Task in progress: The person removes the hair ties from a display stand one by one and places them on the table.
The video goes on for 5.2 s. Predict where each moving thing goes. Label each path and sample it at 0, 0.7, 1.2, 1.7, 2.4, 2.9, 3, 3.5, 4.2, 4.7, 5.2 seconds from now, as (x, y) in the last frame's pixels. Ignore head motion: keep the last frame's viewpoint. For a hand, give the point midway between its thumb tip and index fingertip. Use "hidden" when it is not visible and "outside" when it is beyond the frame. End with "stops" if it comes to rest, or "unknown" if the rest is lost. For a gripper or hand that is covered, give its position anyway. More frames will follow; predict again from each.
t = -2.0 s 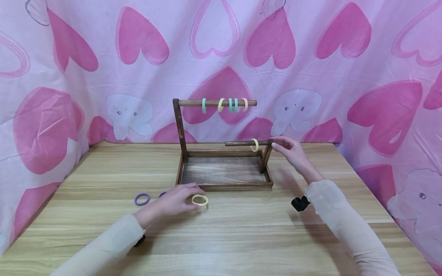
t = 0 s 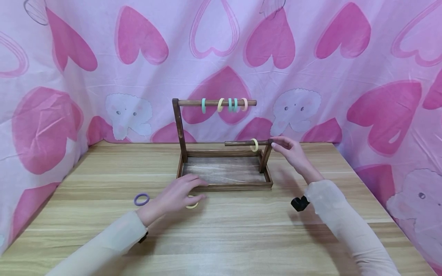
yellow hair tie: (255, 145) (255, 145) (255, 145) (255, 145) (255, 145) (255, 145) (255, 145) (256, 144) (252, 144) (245, 143) (239, 142)
left hand: (207, 192) (219, 170) (232, 154) (242, 145) (255, 140) (260, 142) (261, 142) (260, 144) (256, 143) (250, 143) (245, 142)

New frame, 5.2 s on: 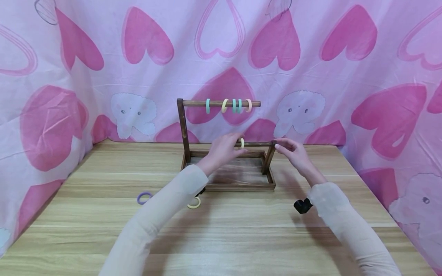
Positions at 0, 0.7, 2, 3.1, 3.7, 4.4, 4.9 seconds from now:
yellow hair tie: (242, 143) (234, 142) (217, 147) (220, 166) (224, 185) (221, 199) (220, 201)
left hand: (248, 143) (239, 142) (224, 147) (226, 168) (230, 189) (227, 204) (224, 207)

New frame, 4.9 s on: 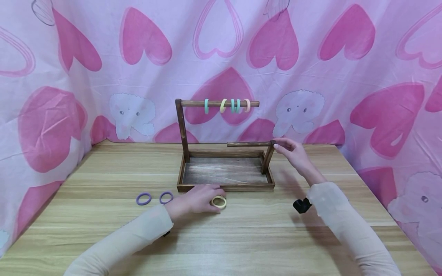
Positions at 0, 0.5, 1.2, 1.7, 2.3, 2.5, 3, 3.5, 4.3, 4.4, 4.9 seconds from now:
left hand: (223, 207) (224, 206) (211, 179) (192, 173) (186, 176) stops
right hand: (276, 143) (276, 143) (276, 143) (276, 143) (276, 143) (276, 143) (276, 143) (278, 126) (256, 102) (253, 102) (247, 103)

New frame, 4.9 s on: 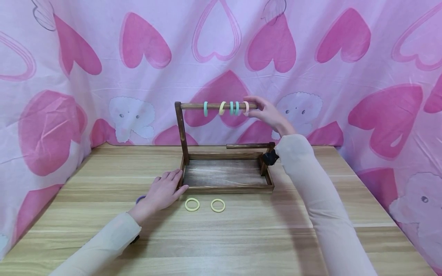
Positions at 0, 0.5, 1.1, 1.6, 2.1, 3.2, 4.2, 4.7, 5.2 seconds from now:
pale pink hair tie: (247, 108) (247, 108) (246, 108) (248, 108) (248, 108) (268, 111) (275, 138) (269, 152) (263, 165)
right hand: (245, 105) (246, 105) (244, 103) (247, 102) (247, 104) (268, 107) (274, 137) (269, 151) (262, 166)

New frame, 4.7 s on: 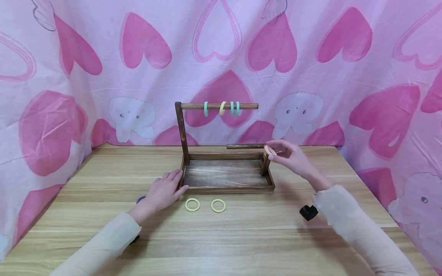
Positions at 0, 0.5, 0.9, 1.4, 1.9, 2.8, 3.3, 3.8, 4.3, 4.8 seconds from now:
pale pink hair tie: (270, 152) (264, 166) (258, 177) (249, 191) (244, 198) (237, 203) stops
right hand: (270, 151) (262, 166) (256, 179) (247, 194) (242, 201) (234, 208) (239, 191) (257, 161) (273, 136) (273, 117)

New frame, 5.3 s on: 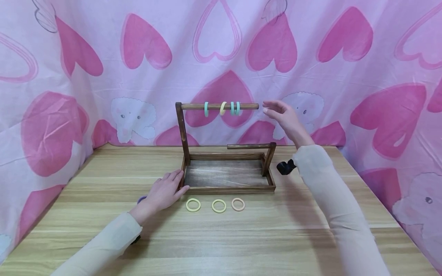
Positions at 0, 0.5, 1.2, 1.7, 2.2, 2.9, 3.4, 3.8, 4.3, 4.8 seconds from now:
mint green hair tie: (238, 108) (238, 108) (238, 108) (238, 108) (237, 108) (238, 107) (239, 107) (244, 107) (249, 107) (257, 106)
right hand: (265, 106) (251, 103) (238, 105) (237, 107) (239, 106) (236, 108) (236, 108) (241, 108) (246, 108) (255, 105)

